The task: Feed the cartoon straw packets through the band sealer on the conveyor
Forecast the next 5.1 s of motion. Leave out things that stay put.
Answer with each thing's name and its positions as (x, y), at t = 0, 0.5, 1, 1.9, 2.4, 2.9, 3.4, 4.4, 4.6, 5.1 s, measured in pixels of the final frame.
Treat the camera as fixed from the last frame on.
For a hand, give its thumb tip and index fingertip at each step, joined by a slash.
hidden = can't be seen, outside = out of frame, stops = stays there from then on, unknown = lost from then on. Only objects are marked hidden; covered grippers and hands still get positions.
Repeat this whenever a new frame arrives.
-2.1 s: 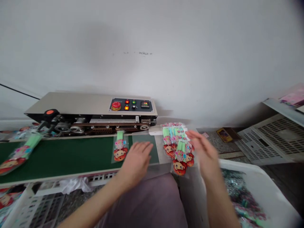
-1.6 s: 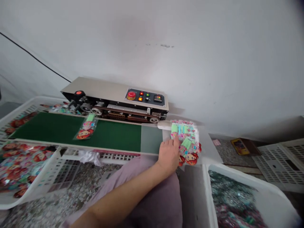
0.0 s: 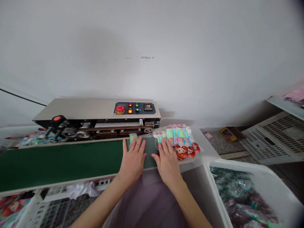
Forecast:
green cartoon straw packet: (133, 146) (82, 156) (82, 156) hidden hidden hidden hidden hidden hidden hidden
green cartoon straw packet: (161, 146) (149, 147) (150, 150) (88, 157) (88, 157) hidden hidden hidden hidden hidden
green cartoon straw packet: (171, 139) (171, 139) (171, 139) (168, 140) (164, 143) (156, 146) (119, 152) hidden hidden hidden
green cartoon straw packet: hidden hidden hidden hidden hidden (172, 143) (154, 147) (9, 157) hidden hidden
blue cartoon straw packet: hidden hidden hidden hidden hidden hidden (165, 145) (165, 147) (162, 146) (134, 151)
green cartoon straw packet: hidden hidden hidden hidden hidden hidden hidden (173, 142) (173, 144) (158, 148)
left hand: (144, 152)/(146, 142) (124, 175)/(129, 164) (130, 180)/(137, 169) (178, 156)/(175, 142) (166, 152)/(167, 141) (160, 156)/(161, 144) (160, 151)/(162, 143) (164, 152)/(166, 139) (167, 153)/(169, 140) (162, 150)/(162, 140)
right hand: (153, 152)/(157, 143) (145, 152)/(149, 141) (152, 154)/(149, 143) (176, 146)/(176, 137) (173, 148)/(174, 138) (167, 149)/(168, 139) (168, 146)/(170, 138) (174, 147)/(172, 139) (173, 148)/(172, 139) (166, 149)/(166, 139)

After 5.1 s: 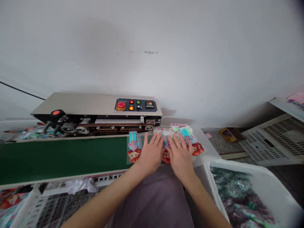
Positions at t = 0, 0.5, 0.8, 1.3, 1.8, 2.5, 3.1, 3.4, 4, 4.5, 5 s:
green cartoon straw packet: (158, 146) (141, 148) (111, 150) (111, 150) hidden hidden hidden hidden hidden hidden hidden
green cartoon straw packet: hidden (163, 147) (156, 146) (140, 146) (93, 150) hidden hidden hidden hidden hidden hidden
blue-green cartoon straw packet: hidden hidden (166, 143) (160, 145) (147, 145) (75, 152) hidden hidden hidden hidden hidden
green cartoon straw packet: hidden hidden (178, 141) (178, 141) (166, 144) (148, 145) (89, 152) (89, 152) hidden hidden hidden
blue cartoon straw packet: (190, 141) (190, 141) (190, 141) (190, 141) (190, 141) (166, 143) (155, 145) (128, 145) (60, 154) hidden hidden
green cartoon straw packet: hidden hidden hidden hidden hidden hidden (177, 141) (177, 143) (164, 145) (141, 146) (88, 152)
green cartoon straw packet: hidden hidden hidden hidden hidden hidden hidden hidden hidden (165, 144) (158, 146)
left hand: (162, 148)/(162, 138) (149, 147)/(149, 136) (160, 150)/(162, 139) (156, 151)/(154, 139) (155, 151)/(154, 140) (155, 152)/(156, 142) (161, 154)/(162, 142) (154, 152)/(154, 142) (173, 154)/(172, 142) (149, 150)/(150, 140) (165, 149)/(164, 139)
right hand: (167, 147)/(167, 138) (164, 146)/(161, 137) (160, 145)/(158, 136) (161, 146)/(160, 137) (156, 148)/(161, 138) (159, 146)/(162, 137) (166, 147)/(168, 139) (177, 141)/(179, 133) (178, 143)/(180, 134) (167, 142)/(167, 134) (171, 141)/(168, 135)

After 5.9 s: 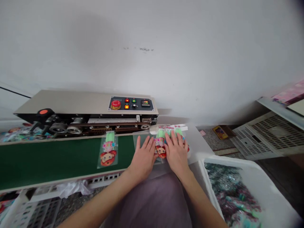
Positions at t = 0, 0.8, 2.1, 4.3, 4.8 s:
green cartoon straw packet: (161, 144) (151, 145) (12, 151) hidden hidden
green cartoon straw packet: hidden (160, 145) (81, 153) hidden hidden
green cartoon straw packet: hidden (184, 141) (183, 140) (157, 146) (123, 150)
left hand: (159, 153)/(157, 143) (153, 148)/(154, 139) (165, 151)/(165, 140) unknown
right hand: (166, 144)/(165, 135) (161, 146)/(159, 137) (168, 145)/(170, 135) (150, 150)/(152, 140) (131, 153)/(132, 142)

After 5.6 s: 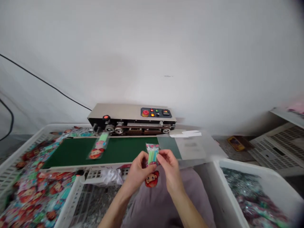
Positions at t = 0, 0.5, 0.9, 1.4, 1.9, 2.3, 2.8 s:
green cartoon straw packet: (151, 166) (172, 176) (171, 164) (181, 145) (165, 145) (137, 146) hidden
green cartoon straw packet: (152, 166) (182, 177) (188, 165) (188, 145) (180, 145) (164, 145) hidden
left hand: (159, 165)/(150, 164) (180, 167)/(175, 163) (176, 155)/(169, 159) (181, 149)/(182, 141) (169, 150)/(169, 142) (156, 189)/(164, 176) (194, 217)/(211, 211)
right hand: (157, 155)/(158, 155) (185, 159)/(184, 162) (193, 150)/(191, 155) (191, 144)/(188, 138) (182, 146)/(179, 140) (164, 145)/(162, 139) (251, 219)/(240, 209)

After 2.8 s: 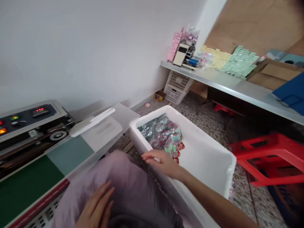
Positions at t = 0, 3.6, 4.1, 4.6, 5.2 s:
bunch of cartoon straw packets: (172, 147) (175, 157) (174, 159) (176, 160) (179, 167)
left hand: (107, 208)/(114, 190) (169, 145)/(168, 139) (171, 148)/(167, 138) (170, 161)/(165, 155) (162, 164)/(163, 158)
right hand: (146, 159)/(141, 158) (175, 150)/(176, 145) (173, 154)/(171, 150) (174, 160)/(170, 157) (174, 171)/(169, 164)

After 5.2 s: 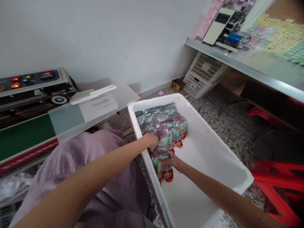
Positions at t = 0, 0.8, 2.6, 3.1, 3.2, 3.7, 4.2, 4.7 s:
bunch of cartoon straw packets: (163, 161) (162, 163) (60, 105) (74, 107) (73, 104) (77, 101) (100, 104) (93, 103)
left hand: (150, 153)/(154, 148) (159, 145)/(157, 142) (53, 110)/(61, 104) (68, 110)/(69, 101) (64, 105)/(68, 98) (74, 101)/(79, 99) (90, 100)/(86, 100) (82, 114)/(84, 105)
right hand: (161, 164)/(159, 155) (159, 170)/(157, 160) unknown

